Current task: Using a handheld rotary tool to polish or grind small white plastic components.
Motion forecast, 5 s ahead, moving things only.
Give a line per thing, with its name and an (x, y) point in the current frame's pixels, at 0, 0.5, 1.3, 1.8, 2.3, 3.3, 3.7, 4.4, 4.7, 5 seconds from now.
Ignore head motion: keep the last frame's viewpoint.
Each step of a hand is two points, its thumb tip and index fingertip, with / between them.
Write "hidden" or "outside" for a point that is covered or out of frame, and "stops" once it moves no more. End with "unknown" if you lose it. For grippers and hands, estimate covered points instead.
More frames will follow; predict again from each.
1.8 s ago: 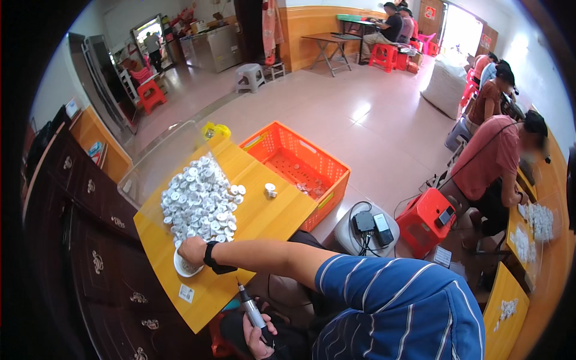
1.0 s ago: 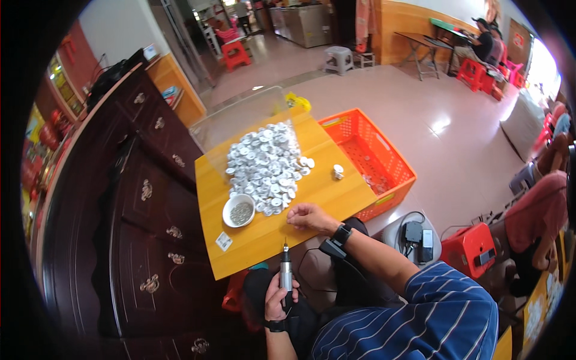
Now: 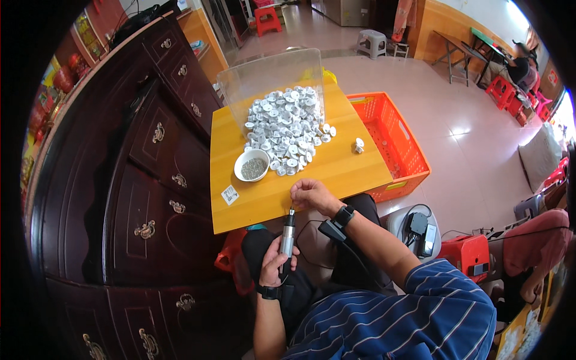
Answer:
small round white plastic part: hidden hidden hidden hidden hidden (309, 176) (302, 182) (299, 191) stops
right hand: (293, 195)/(292, 193) (295, 196)/(295, 194) (297, 199)/(296, 197) (299, 200)/(298, 197) (307, 164)/(306, 161) (309, 174)/(305, 169) (301, 184)/(298, 182) (299, 192)/(297, 189) stops

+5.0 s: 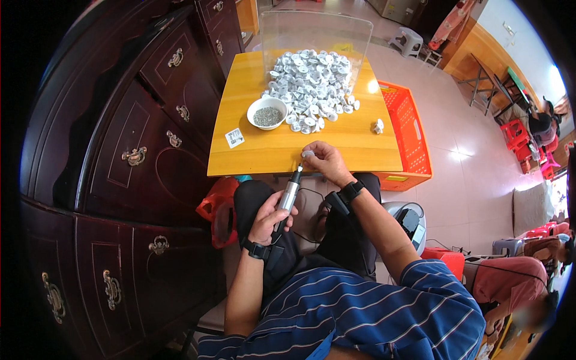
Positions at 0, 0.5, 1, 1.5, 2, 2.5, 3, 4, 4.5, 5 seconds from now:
small round white plastic part: (308, 154) (307, 154) (307, 156) (307, 155) (340, 139) (360, 133) stops
right hand: (306, 157)/(304, 153) (305, 158)/(304, 153) (304, 160)/(303, 156) (305, 158)/(303, 154) (338, 138)/(338, 140) (360, 133)/(360, 128) (279, 117)/(282, 117) (271, 114)/(273, 114) (277, 106)/(278, 110) (300, 147)/(301, 146)

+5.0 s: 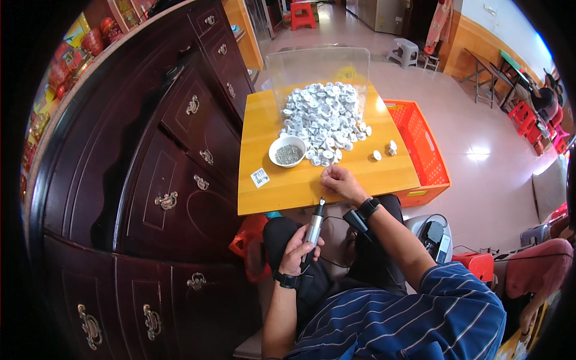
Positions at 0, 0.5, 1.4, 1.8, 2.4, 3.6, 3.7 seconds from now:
small round white plastic part: hidden hidden hidden hidden (335, 164) (326, 186) (326, 185)
right hand: (322, 179)/(323, 178) (323, 184)/(323, 184) (327, 182)/(326, 181) (324, 184)/(323, 183) (332, 160)/(331, 159) (325, 183)/(323, 181) (325, 184)/(323, 181)

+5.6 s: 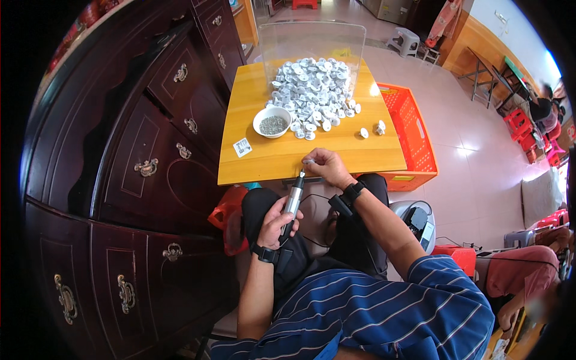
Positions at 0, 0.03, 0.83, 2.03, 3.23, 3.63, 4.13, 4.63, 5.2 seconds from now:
small round white plastic part: (309, 161) (309, 161) (311, 158) (383, 134) stops
right hand: (306, 165)/(306, 161) (306, 165)/(306, 161) (308, 159)/(309, 158) (280, 124)/(280, 125) (303, 137)/(302, 137) (304, 158)/(302, 156) stops

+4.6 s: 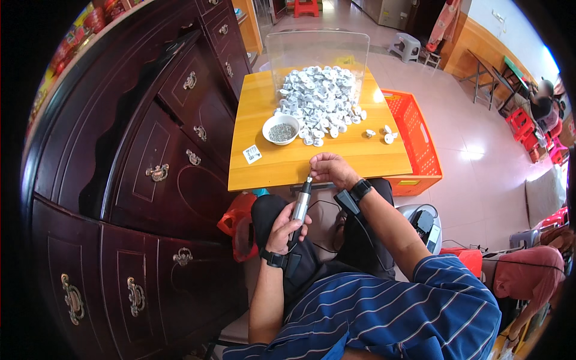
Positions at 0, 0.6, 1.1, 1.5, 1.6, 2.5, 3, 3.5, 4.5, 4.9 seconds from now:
small round white plastic part: hidden hidden hidden (324, 129) (323, 129) (321, 157) (319, 161) (317, 164) stops
right hand: (313, 164)/(312, 162) (315, 167)/(312, 164) (324, 133)/(323, 135) (316, 132)/(323, 131) (315, 133)/(321, 131) (321, 155)/(319, 154) (318, 162)/(316, 156) (316, 165)/(311, 159) stops

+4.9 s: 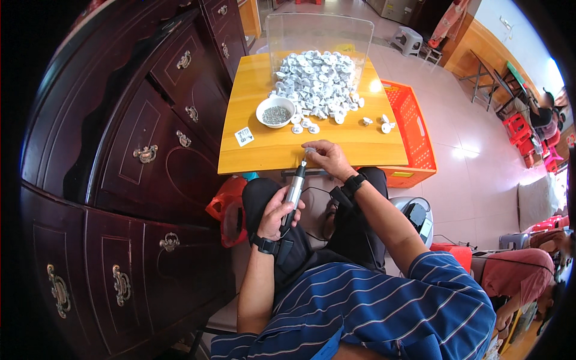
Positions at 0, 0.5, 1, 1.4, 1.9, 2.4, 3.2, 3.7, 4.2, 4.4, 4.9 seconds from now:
small round white plastic part: (310, 150) (309, 152) (309, 154) (308, 153) (309, 154) (336, 142) (382, 125) stops
left hand: (292, 203)/(297, 187) (291, 203)/(296, 188) (291, 204)/(296, 189) (290, 203)/(295, 189) (289, 203)/(296, 190) (286, 207)/(294, 192) (288, 209)/(295, 194) (282, 211)/(290, 193) (282, 210)/(290, 192) (282, 210)/(290, 193) (288, 208)/(294, 191)
right hand: (309, 154)/(305, 146) (309, 156)/(304, 148) (309, 157)/(303, 150) (309, 158)/(303, 151) (307, 157)/(303, 151) (336, 144)/(332, 140) (284, 115)/(282, 115) (276, 119)/(277, 117) (273, 109)/(276, 108) (294, 113)/(297, 115) (311, 142)/(310, 145)

